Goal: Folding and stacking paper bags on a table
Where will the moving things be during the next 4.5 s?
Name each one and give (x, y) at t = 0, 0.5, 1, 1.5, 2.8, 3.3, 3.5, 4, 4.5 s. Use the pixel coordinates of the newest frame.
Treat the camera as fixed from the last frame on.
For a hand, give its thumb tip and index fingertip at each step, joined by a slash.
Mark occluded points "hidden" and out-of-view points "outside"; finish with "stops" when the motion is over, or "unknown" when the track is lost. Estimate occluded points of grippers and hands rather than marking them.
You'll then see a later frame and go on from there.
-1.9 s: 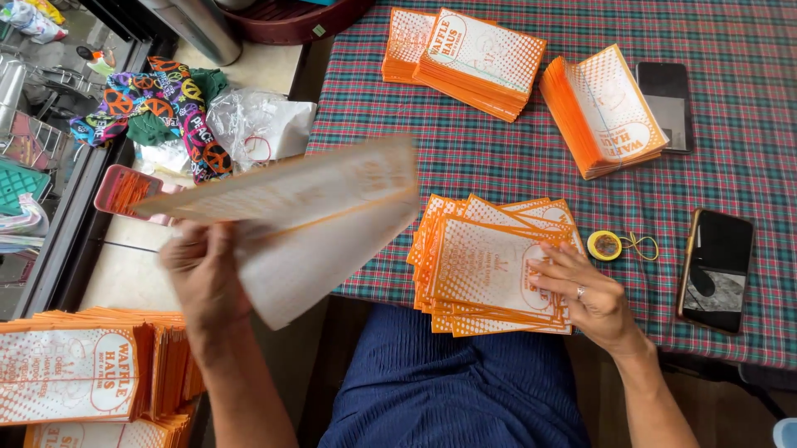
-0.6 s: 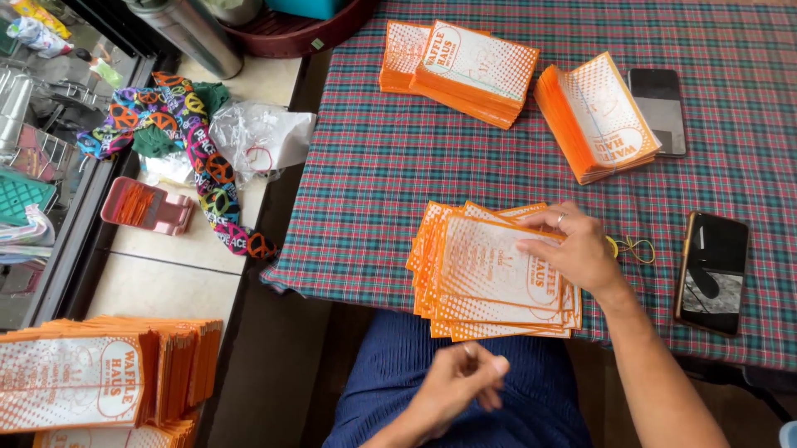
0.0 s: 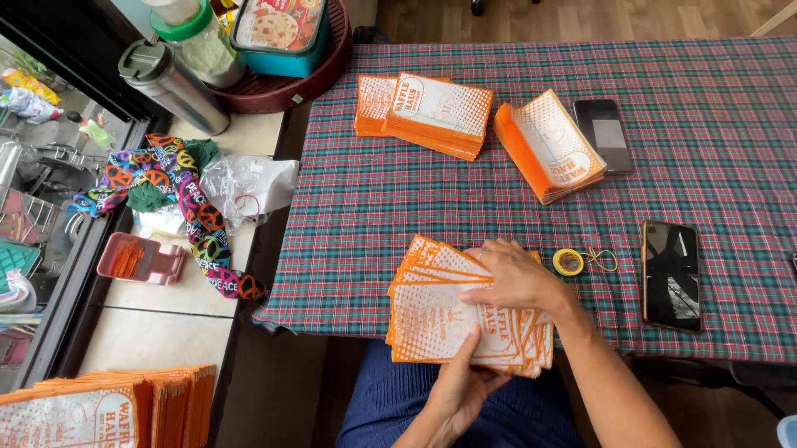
loose stack of orange and white paper bags: (467, 307) (446, 299) (473, 300) (465, 313) (451, 232) (433, 222) (431, 221) (448, 231) (457, 232)
left hand: (477, 329)/(484, 320) (440, 350)/(425, 316) (488, 348)/(496, 340) (469, 344)/(475, 331) (440, 267)/(372, 189) (441, 287)/(400, 199) (451, 274)/(400, 196) (450, 279)/(404, 204) (464, 267)/(417, 203)
right hand: (462, 299)/(464, 255) (473, 321)/(475, 246) (476, 300)/(453, 262) (464, 310)/(446, 275) (455, 296)/(473, 221) (410, 299)/(445, 175) (411, 304)/(422, 189) (480, 288)/(482, 159) (565, 288)/(508, 176)

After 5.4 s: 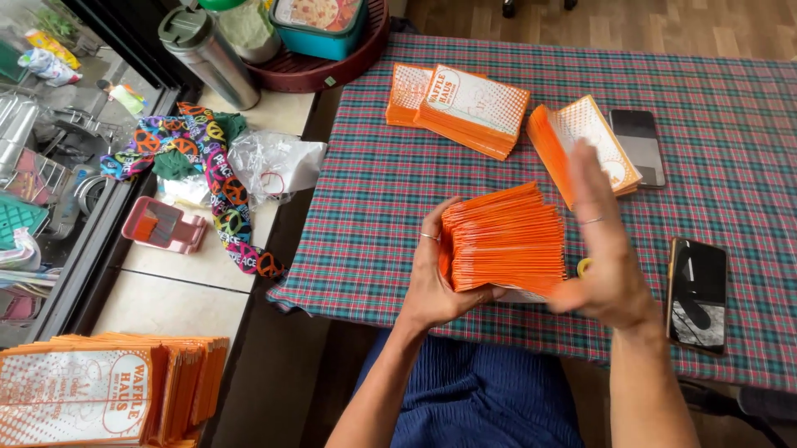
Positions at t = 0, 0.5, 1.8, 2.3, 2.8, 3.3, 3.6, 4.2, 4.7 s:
loose stack of orange and white paper bags: (504, 243) (506, 234) (493, 239) (522, 246) (510, 235) (512, 241) (514, 235) (520, 245) (523, 249)
left hand: (500, 291)/(456, 201) (500, 277)/(454, 189) (506, 283)/(472, 193) (520, 267)/(486, 207) (501, 282)/(448, 182) (509, 265)/(457, 185) (505, 273)/(444, 191) (511, 269)/(482, 223) (500, 267)/(481, 237)
right hand: (563, 308)/(572, 159) (526, 345)/(566, 193) (451, 333)/(464, 205) (630, 253)/(537, 178) (507, 264)/(547, 185) (511, 248)/(548, 192) (505, 265)/(553, 190) (513, 255)/(547, 219) (513, 252)/(542, 215)

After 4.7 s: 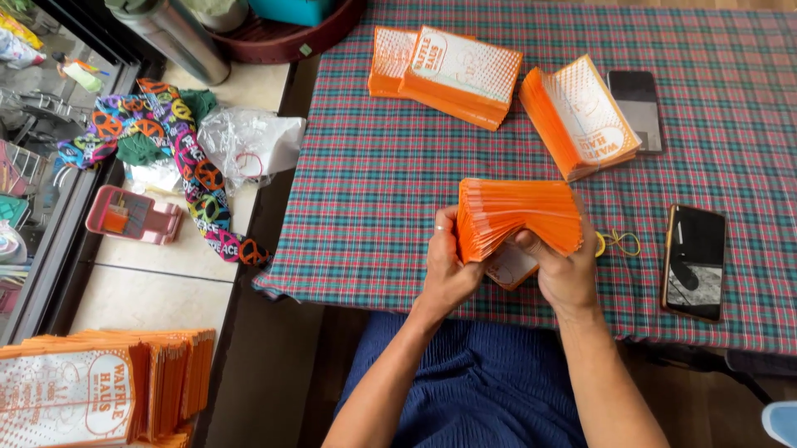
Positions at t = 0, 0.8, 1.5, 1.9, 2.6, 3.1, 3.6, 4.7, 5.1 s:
loose stack of orange and white paper bags: (518, 225) (503, 306) (521, 347) (482, 288) (486, 280) (492, 316) (501, 287) (528, 265) (506, 235)
yellow rubber band: (624, 243) (624, 243) (624, 243) (619, 240) (635, 241) (538, 298) hidden (532, 231) (520, 261)
left hand: (494, 244)/(473, 214) (480, 284)/(458, 267) (482, 344)/(474, 309) (438, 285)/(421, 268) (443, 300)/(431, 284) (447, 316)/(444, 298) (498, 286)/(523, 254) (488, 272)/(492, 270) (464, 254)/(446, 237)
right hand: (508, 229)/(537, 188) (517, 293)/(516, 262) (517, 338)/(502, 311) (623, 248)/(628, 241) (623, 252)/(677, 228) (545, 289)/(526, 284) (539, 286)/(555, 305) (571, 276)/(566, 213) (590, 264)/(588, 263)

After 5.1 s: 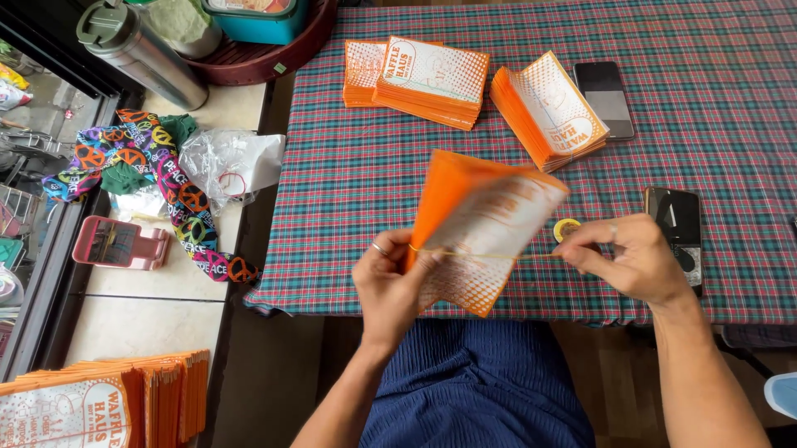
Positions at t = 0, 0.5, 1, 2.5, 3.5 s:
loose stack of orange and white paper bags: (479, 230) (471, 246) (481, 249) (424, 245) outside
yellow rubber band: (498, 255) (467, 251) (477, 254) (406, 258) hidden
left hand: (441, 252)/(422, 237) (445, 255)/(426, 247) (455, 256)/(441, 249) (413, 280)/(386, 251) outside
right hand: (565, 252)/(564, 251) (577, 267)/(560, 252) (504, 241)/(510, 213) (475, 269)/(448, 253) (409, 311)/(386, 291)

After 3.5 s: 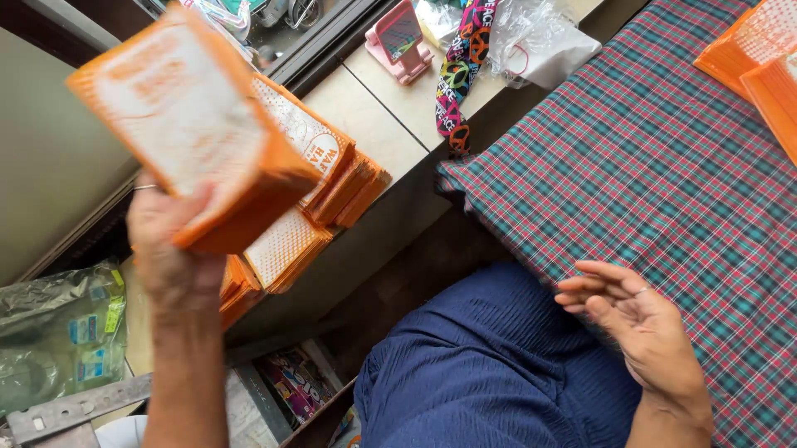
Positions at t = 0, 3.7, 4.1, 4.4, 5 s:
loose stack of orange and white paper bags: (193, 131) (253, 216) stops
curled bundle of orange and white paper bags: hidden outside outside (734, 271) (671, 246)
dark blue rubber band: hidden outside outside (769, 246) (682, 262)
left hand: (212, 189)/(178, 145) (251, 158)/(211, 156) (612, 247)/(602, 186) (767, 281)/(719, 236) (669, 251)/(647, 225)
right hand: (591, 302)/(580, 266) outside outside (729, 312)/outside (689, 301)/(691, 314)

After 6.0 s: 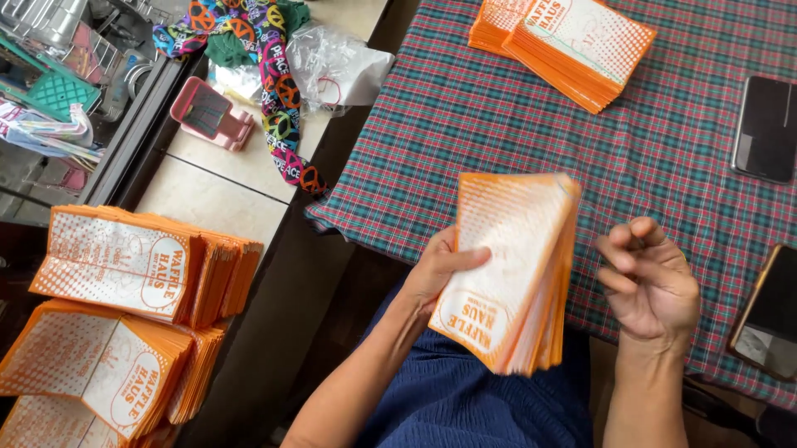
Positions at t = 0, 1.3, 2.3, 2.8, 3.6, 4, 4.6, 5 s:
curled bundle of orange and white paper bags: (511, 271) (545, 300) (482, 266) (481, 268) outside outside hidden hidden
flat bundle of orange and white paper bags: (580, 50) (580, 50) (580, 50) (580, 50) (580, 50) (580, 50) (583, 38) (593, 37)
dark blue rubber band: hidden hidden (491, 277) (459, 262) (151, 401) outside hidden hidden
left hand: (490, 260)/(507, 234) (522, 318)/(508, 309) (467, 274)/(458, 234) (439, 302)/(437, 284) outside outside unknown
right hand: (626, 262)/(639, 230) (540, 322)/(543, 250) (550, 288)/(565, 208) (493, 272)/(502, 250) (496, 243)/(496, 226) (499, 246)/(495, 229) (621, 50)/(633, 70) (602, 63)/(616, 40)

